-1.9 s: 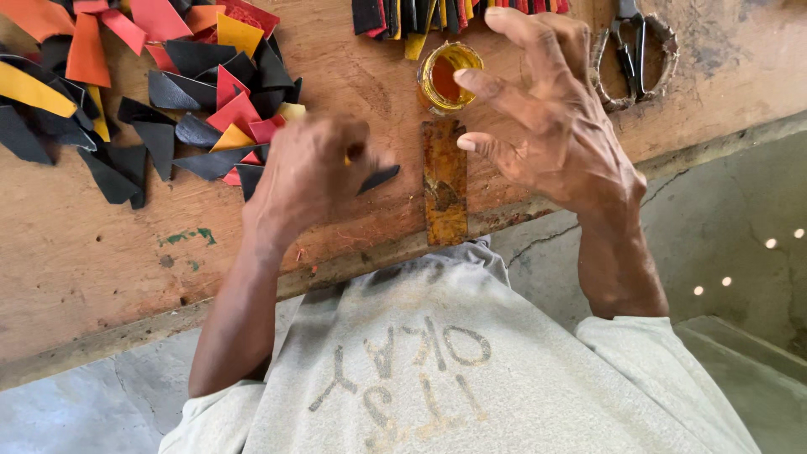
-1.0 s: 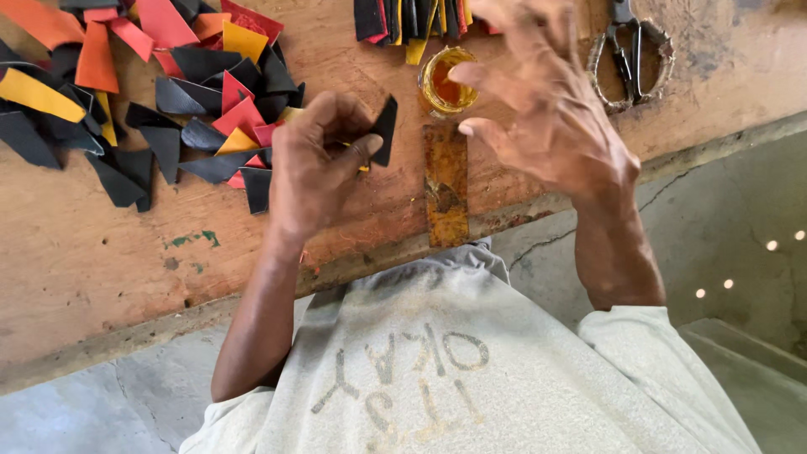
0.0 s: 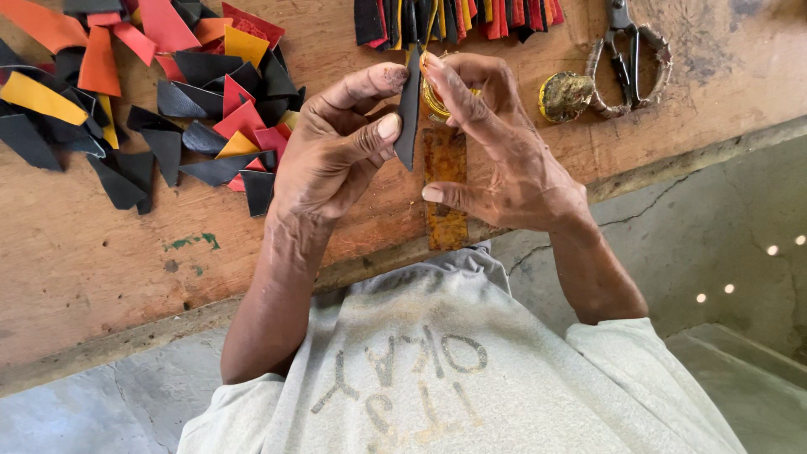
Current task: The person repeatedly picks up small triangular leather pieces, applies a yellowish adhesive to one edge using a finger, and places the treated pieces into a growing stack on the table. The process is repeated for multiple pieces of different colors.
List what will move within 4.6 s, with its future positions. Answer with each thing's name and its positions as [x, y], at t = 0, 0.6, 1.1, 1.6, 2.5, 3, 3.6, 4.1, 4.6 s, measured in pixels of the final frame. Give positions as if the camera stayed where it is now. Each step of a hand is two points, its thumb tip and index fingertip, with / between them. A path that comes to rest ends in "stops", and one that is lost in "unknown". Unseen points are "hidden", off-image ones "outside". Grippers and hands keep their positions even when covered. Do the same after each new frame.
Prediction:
black leather piece: [407, 111] [394, 80] [393, 74] [407, 107] [402, 104] [402, 104] [388, 86] [401, 117] [349, 42]
left hand: [389, 123]/[395, 74] [377, 96]/[377, 49] [378, 87]/[377, 44] [397, 120]/[403, 55] [393, 111]/[388, 85] [392, 106]/[399, 76] [381, 83]/[389, 50] [394, 119]/[405, 85] [327, 53]/[331, 52]
right hand: [422, 202]/[443, 85] [416, 207]/[414, 113] [406, 202]/[394, 164] [441, 120]/outside [437, 156]/[454, 72] [423, 166]/[433, 91] [419, 170]/[411, 135] [442, 100]/[426, 67] [515, 97]/[550, 30]

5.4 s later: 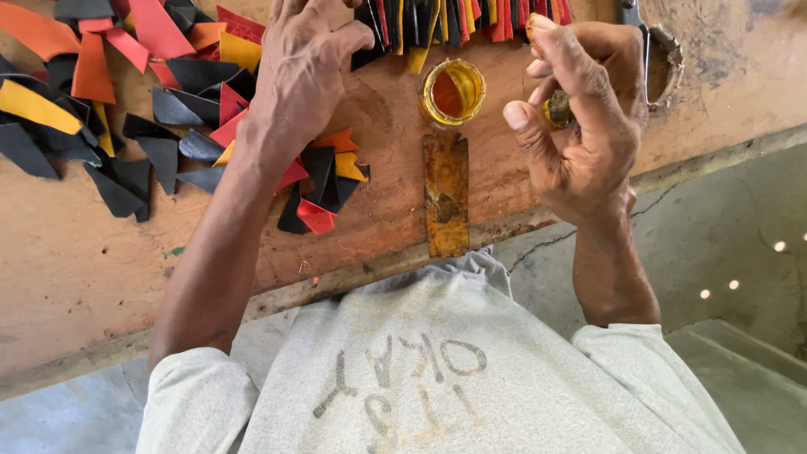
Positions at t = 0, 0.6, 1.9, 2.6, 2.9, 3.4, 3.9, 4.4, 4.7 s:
black leather piece: [366, 38] [352, 19] stops
black leather piece: hidden hidden [380, 88] [404, 79] [410, 84] [413, 86] [414, 101] [415, 110] [413, 97]
left hand: [330, 52]/[354, 40] [329, 174]/[320, 132] [366, 103]/[362, 59] [383, 94]/[381, 52] [392, 100]/[390, 52] [401, 100]/[395, 60] [408, 107]/[399, 43] [401, 105]/[406, 74] [397, 95]/[398, 64]
right hand: [509, 105]/[541, 31] [467, 145]/[470, 85] [451, 160]/[468, 73] [421, 183]/[422, 118] [417, 165]/[437, 83] [431, 123]/[446, 48] [439, 128]/[496, 16] [432, 141]/[444, 73] [439, 133]/[434, 95]

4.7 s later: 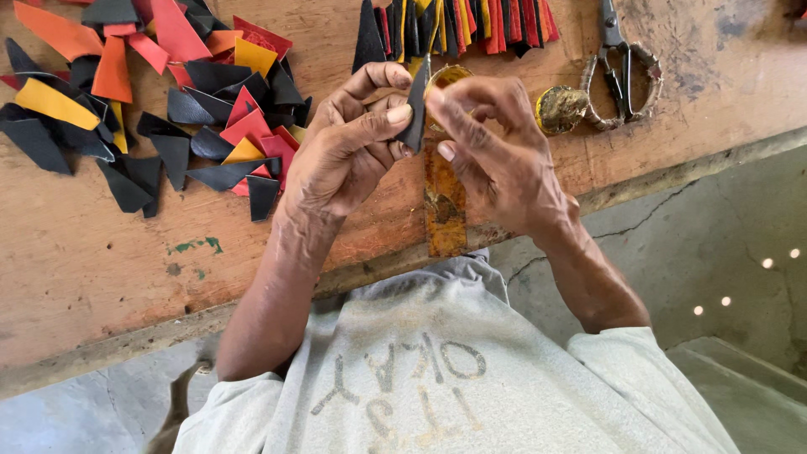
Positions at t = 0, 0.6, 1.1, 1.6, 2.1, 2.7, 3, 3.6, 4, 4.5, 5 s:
black leather piece: [415, 111] [407, 98] [400, 104] [416, 118] [411, 116] [376, 56] [350, 60] [365, 59] [364, 62] [360, 49] [360, 49]
small jar of yellow glue: [449, 96] [449, 96] [449, 96] [449, 96] [449, 96] [449, 96] [449, 96] [449, 96] [449, 96] [449, 98] [423, 104]
left hand: [400, 109]/[401, 80] [393, 106]/[403, 72] [384, 106]/[397, 80] [400, 119]/[413, 89] [394, 119]/[408, 84] [368, 83]/[357, 46] [329, 63]/[339, 56] [344, 55]/[358, 53] [335, 59]/[359, 55] [342, 180]/[368, 121] [347, 154]/[309, 94]
right hand: [439, 145]/[435, 109] [434, 151]/[421, 140] [493, 128]/[469, 112] [446, 130]/[449, 77] [457, 104]/[443, 73] [436, 170]/[412, 158] [491, 129]/[484, 107] [496, 125]/[480, 113] [483, 132]/[504, 65] [436, 135]/[495, 39] [419, 145]/[473, 37]

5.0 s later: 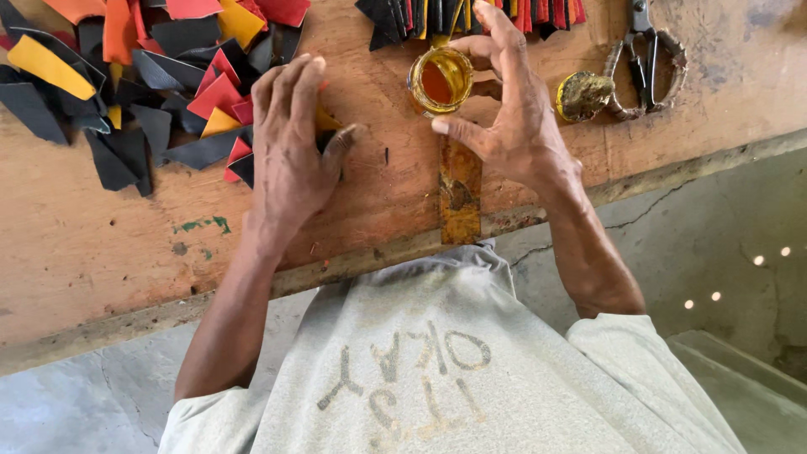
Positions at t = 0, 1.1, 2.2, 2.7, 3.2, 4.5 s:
black leather piece: hidden [344, 152] [344, 152] [344, 152] [344, 152] [374, 100]
orange leather scrap: hidden [305, 108] [326, 102] [346, 108] hidden hidden
yellow leather scrap: [325, 120] [325, 120] [325, 120] [347, 72] hidden hidden
left hand: [353, 133]/[316, 65] [321, 104]/[318, 98] [340, 100]/[330, 40] [357, 84]/[347, 77] outside [376, 112]/[361, 84]
right hand: [430, 126]/[496, 12] [470, 129]/[515, 26] [462, 128]/[504, 25] [466, 127]/[511, 27] [464, 127]/[507, 29] [443, 141]/[452, 82]

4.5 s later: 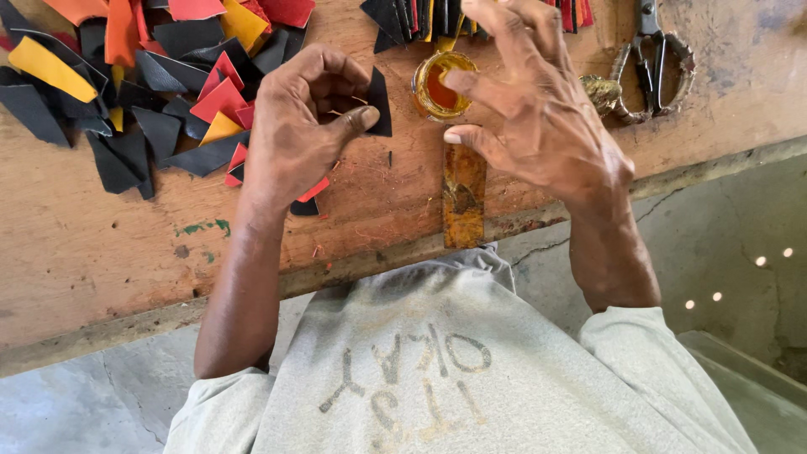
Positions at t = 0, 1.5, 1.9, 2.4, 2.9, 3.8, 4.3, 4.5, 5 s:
black leather piece: [377, 103] [402, 98] [407, 94] [421, 101] [411, 98] [406, 86] [406, 69] [401, 66] [411, 82]
left hand: [378, 114]/[364, 86] [386, 108]/[383, 71] [390, 104]/[386, 67] [417, 110]/[398, 42] [404, 115]/[398, 89] [388, 87]/[395, 73] [390, 73]/[394, 66] [384, 71]/[394, 61] [396, 83]/[411, 67]
right hand: [445, 144]/[455, 85] [430, 195]/[427, 123] [417, 202]/[422, 109] [440, 124]/[498, 52] [453, 138]/[469, 64] [439, 129]/[429, 104] [442, 126]/[422, 119] [438, 151]/[414, 150] [438, 108]/[434, 75]

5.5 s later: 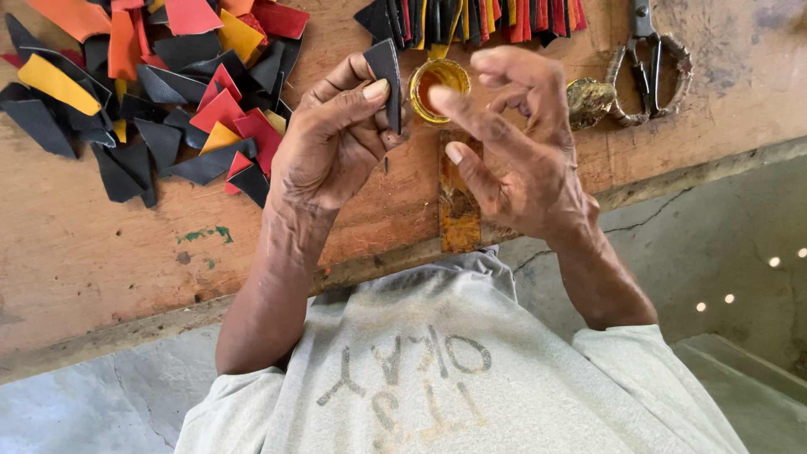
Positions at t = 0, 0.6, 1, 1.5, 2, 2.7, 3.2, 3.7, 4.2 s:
black leather piece: [386, 78] [383, 84] [390, 90] [382, 70] [381, 131] [382, 46] [384, 42] [384, 38] [376, 31]
left hand: [373, 83]/[385, 73] [371, 91]/[382, 78] [379, 97]/[387, 86] [373, 76]/[386, 68] [376, 153]/[369, 119] [353, 46]/[366, 42] [368, 56]/[370, 35] [371, 45]/[373, 22] [332, 103]/[316, 122]
right hand: [453, 139]/[442, 103] [494, 128]/[465, 111] [444, 142]/[442, 82] [425, 180]/[408, 150] [455, 140]/[480, 25] [503, 155]/[581, 32] [484, 141]/[544, 27] [474, 137]/[529, 32] [462, 148]/[465, 73]

